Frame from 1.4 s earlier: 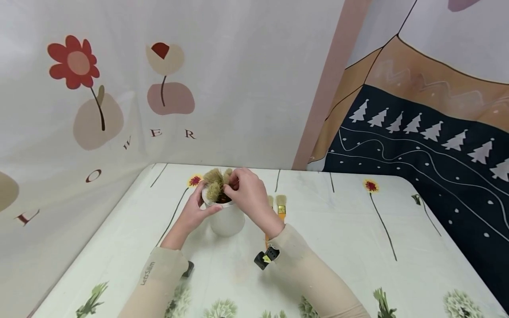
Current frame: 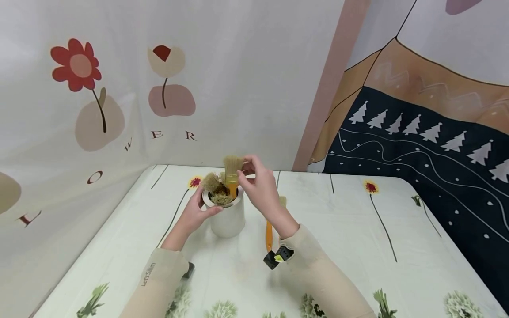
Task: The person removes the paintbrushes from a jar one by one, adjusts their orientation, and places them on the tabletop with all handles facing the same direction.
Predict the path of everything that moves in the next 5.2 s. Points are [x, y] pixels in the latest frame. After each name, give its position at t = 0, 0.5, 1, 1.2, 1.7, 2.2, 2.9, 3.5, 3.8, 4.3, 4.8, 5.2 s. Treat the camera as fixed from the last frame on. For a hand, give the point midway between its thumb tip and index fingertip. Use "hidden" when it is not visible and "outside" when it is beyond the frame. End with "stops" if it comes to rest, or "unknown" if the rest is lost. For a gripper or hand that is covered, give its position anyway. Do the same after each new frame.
wide orange-handled paintbrush: [232, 179] [253, 160] [296, 162] [304, 172] [308, 188] [307, 199] [300, 214] [300, 216] [302, 219] [300, 222] stops
right hand: [232, 167] [258, 143] [299, 144] [306, 153] [307, 171] [301, 183] [295, 196] [293, 200] [293, 200] [294, 199] [293, 190] [282, 185]

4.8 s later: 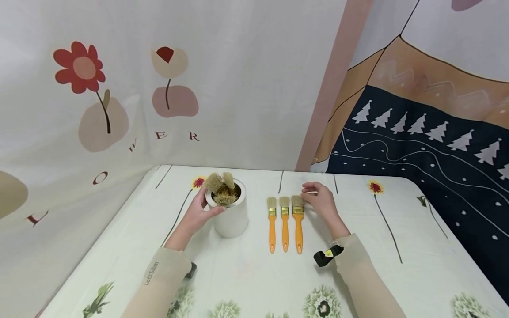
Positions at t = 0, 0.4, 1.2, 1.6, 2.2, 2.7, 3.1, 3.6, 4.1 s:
wide orange-handled paintbrush: [225, 198] [225, 198] [225, 198] [225, 198] [226, 199] [226, 198] [228, 193] [236, 183] [289, 173]
right hand: [296, 190] [285, 185] [256, 186] [236, 190] [217, 200] [219, 199] [223, 191] [240, 170] [297, 151]

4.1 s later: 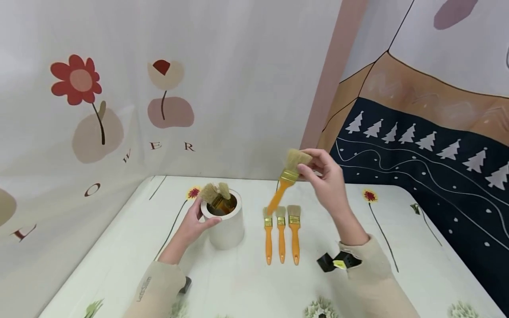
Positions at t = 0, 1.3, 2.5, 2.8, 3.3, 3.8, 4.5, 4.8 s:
wide orange-handled paintbrush: [285, 181] [308, 230] [310, 226] stops
narrow orange-handled paintbrush: [226, 195] [226, 195] [226, 195] [226, 195] [224, 194] [225, 194] [233, 192] [238, 184]
right hand: [292, 160] [303, 210] [249, 187] [229, 187] [216, 193] [217, 195] [225, 185] [237, 174]

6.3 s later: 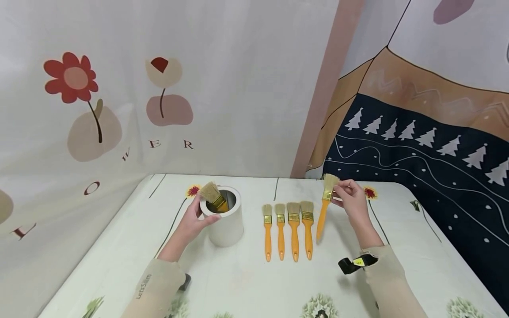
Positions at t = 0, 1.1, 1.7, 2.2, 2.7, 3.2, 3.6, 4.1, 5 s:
narrow orange-handled paintbrush: [325, 205] [323, 225] [323, 228] [324, 229] [322, 221] stops
right hand: [329, 187] [321, 206] [319, 210] [321, 211] [322, 207] [316, 196] [302, 189] [277, 186] [227, 189]

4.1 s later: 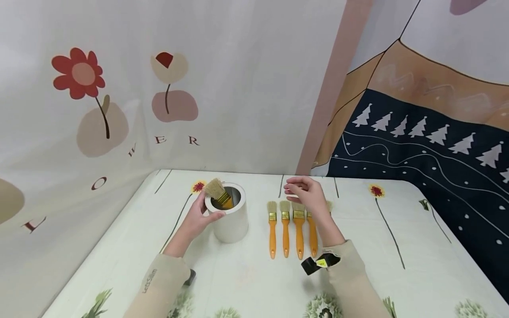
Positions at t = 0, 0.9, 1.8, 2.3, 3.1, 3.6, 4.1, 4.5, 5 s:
wide orange-handled paintbrush: [222, 196] [222, 196] [217, 193] [214, 195] [224, 194] [238, 176] [271, 163] [303, 169] [330, 186]
right hand: [282, 184] [231, 187] [212, 193] [212, 200] [220, 191] [238, 168] [275, 154] [307, 160] [332, 174]

